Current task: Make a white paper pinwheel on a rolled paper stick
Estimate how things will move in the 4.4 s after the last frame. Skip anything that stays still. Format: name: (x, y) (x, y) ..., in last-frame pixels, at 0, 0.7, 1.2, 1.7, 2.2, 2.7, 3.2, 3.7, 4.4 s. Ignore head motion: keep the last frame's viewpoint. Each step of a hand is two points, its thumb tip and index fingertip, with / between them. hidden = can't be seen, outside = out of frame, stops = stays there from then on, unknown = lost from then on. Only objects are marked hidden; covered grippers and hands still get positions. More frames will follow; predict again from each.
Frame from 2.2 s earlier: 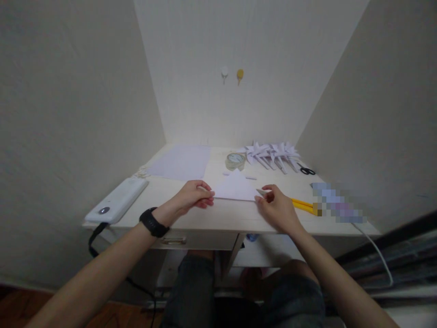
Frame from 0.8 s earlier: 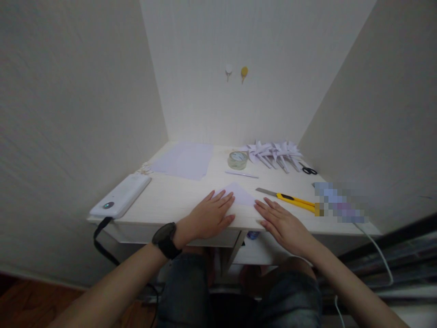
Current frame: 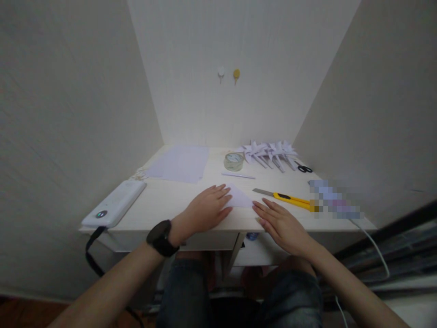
folded white paper: (236, 198) (244, 200) (243, 197) (243, 198) (245, 199) (244, 200) (225, 193) stops
yellow utility knife: (287, 199) (287, 199) (283, 194) (281, 196) (283, 199) (276, 201) (266, 200) (268, 203) (266, 205)
left hand: (229, 209)/(231, 197) (246, 207)/(249, 193) (247, 210)/(248, 187) (246, 211)/(247, 189) (246, 210)/(250, 190) (244, 205)/(249, 194) (246, 202)/(248, 190) stops
right hand: (261, 222)/(251, 207) (272, 218)/(264, 207) (281, 197)/(279, 191) (280, 199)/(275, 194) (280, 202)/(273, 197) (270, 202)/(262, 199) (261, 203)/(255, 198) (264, 206)/(258, 200) (262, 209)/(256, 203)

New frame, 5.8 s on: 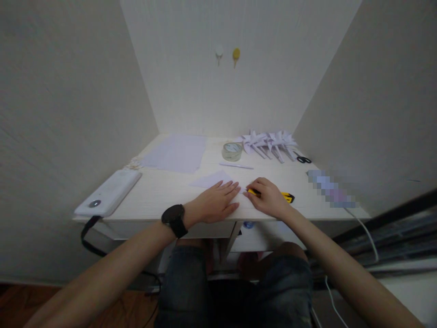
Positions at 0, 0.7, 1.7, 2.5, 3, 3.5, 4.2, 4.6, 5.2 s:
folded white paper: (217, 180) (215, 181) (216, 179) (222, 186) (222, 186) (222, 186) (222, 186) (222, 186) (227, 184)
left hand: (238, 206)/(240, 189) (237, 205)/(243, 192) (238, 207)/(246, 193) (234, 185)/(232, 173) (235, 186)/(233, 173) unknown
right hand: (246, 192)/(246, 191) (257, 195)/(251, 189) (257, 195)/(249, 191) (257, 196)/(249, 191) (257, 195)/(249, 191) (256, 193)/(248, 190) (257, 194)/(249, 191) (260, 196)/(252, 194) (266, 195)/(259, 192)

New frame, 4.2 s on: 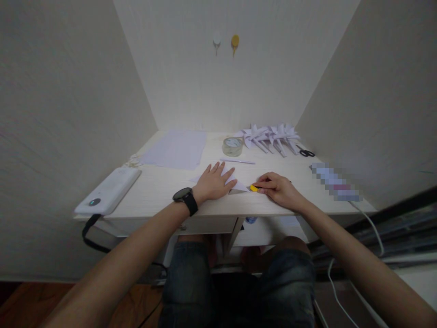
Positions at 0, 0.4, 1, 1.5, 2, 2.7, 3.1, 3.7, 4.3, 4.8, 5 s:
folded white paper: (223, 182) (222, 182) (228, 179) (227, 177) (221, 154) (225, 169) (227, 171) (227, 184) (225, 182) stops
yellow utility knife: (262, 187) (265, 190) (270, 189) (271, 186) (280, 178) (269, 178) (262, 180) (257, 184) (262, 188) stops
left hand: (235, 182)/(233, 169) (235, 182)/(233, 168) (227, 192)/(229, 184) (219, 184)/(220, 191) (214, 153)/(207, 143) (217, 169)/(211, 161) (221, 174)/(213, 168) (241, 192)/(244, 174) (237, 186)/(237, 172) stops
right hand: (259, 189)/(251, 186) (262, 192)/(253, 189) (268, 190)/(260, 187) (270, 187)/(261, 184) (278, 179)/(272, 174) (266, 179)/(261, 173) (258, 181)/(252, 176) (253, 184)/(247, 180) (259, 189)/(251, 184) stops

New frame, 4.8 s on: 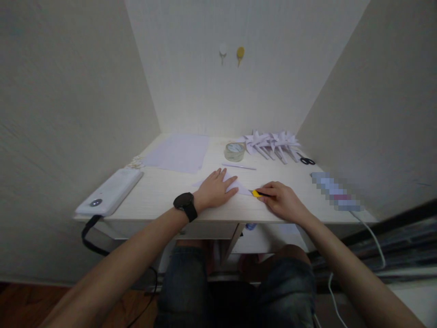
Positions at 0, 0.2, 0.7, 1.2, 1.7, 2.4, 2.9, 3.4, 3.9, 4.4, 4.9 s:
folded white paper: (228, 185) (227, 185) (227, 186) (227, 186) (226, 186) (225, 186) (224, 188) (216, 180) (216, 180) (219, 179) (223, 184)
yellow utility knife: (265, 196) (264, 196) (263, 197) (263, 197) (263, 197) (262, 196) (264, 195) (278, 190) (278, 190) (290, 184) (282, 175)
left hand: (237, 190)/(236, 176) (239, 191)/(236, 176) (240, 191)/(235, 176) (239, 191)/(236, 176) (235, 187)/(236, 176) (237, 189)/(236, 176) (236, 188)/(235, 175) (226, 181)/(221, 170) (229, 180)/(219, 169) (229, 181)/(219, 166) (219, 172)/(220, 161)

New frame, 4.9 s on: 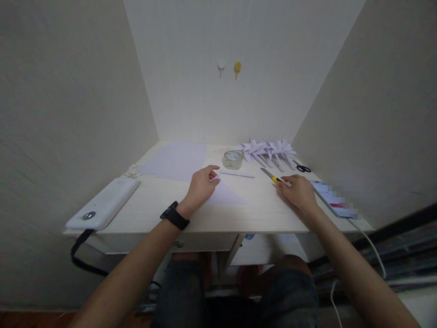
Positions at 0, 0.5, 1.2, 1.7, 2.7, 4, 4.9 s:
folded white paper: (222, 193) (225, 179) (229, 182) (225, 180) (220, 184) (226, 170) (223, 175)
left hand: (218, 180)/(219, 170) (228, 166)/(226, 160) (228, 176)/(222, 176) (226, 172)/(216, 171) (227, 173)/(222, 177) (219, 156)/(217, 152) (222, 165)/(230, 171)
right hand: (278, 181)/(278, 181) (233, 169)/(235, 177) (234, 173)/(235, 176) (233, 176)/(235, 166) (229, 185)/(228, 181) (233, 173)/(235, 164) (237, 167)/(243, 158)

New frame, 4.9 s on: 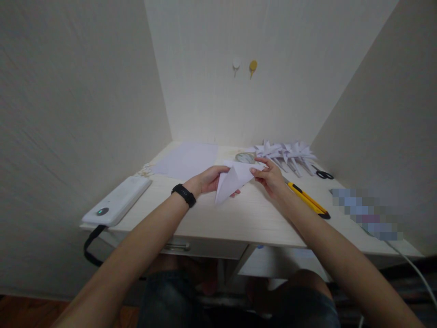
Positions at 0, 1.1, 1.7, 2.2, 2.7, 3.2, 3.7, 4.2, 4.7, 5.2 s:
folded white paper: (234, 178) (252, 198) (254, 202) stops
left hand: (234, 166)/(242, 174) (254, 211)/(251, 197) (251, 210)/(251, 203) (248, 208)/(251, 204) (254, 210)/(254, 204) (255, 210)/(256, 206) (255, 211)/(256, 208) (256, 212)/(256, 209) (254, 209)/(257, 209) (253, 208)/(257, 209)
right hand: (250, 170)/(256, 160) (257, 198)/(259, 194) (265, 205)/(265, 201) (264, 207)/(258, 199) (268, 205)/(263, 206) (263, 208)/(259, 207) stops

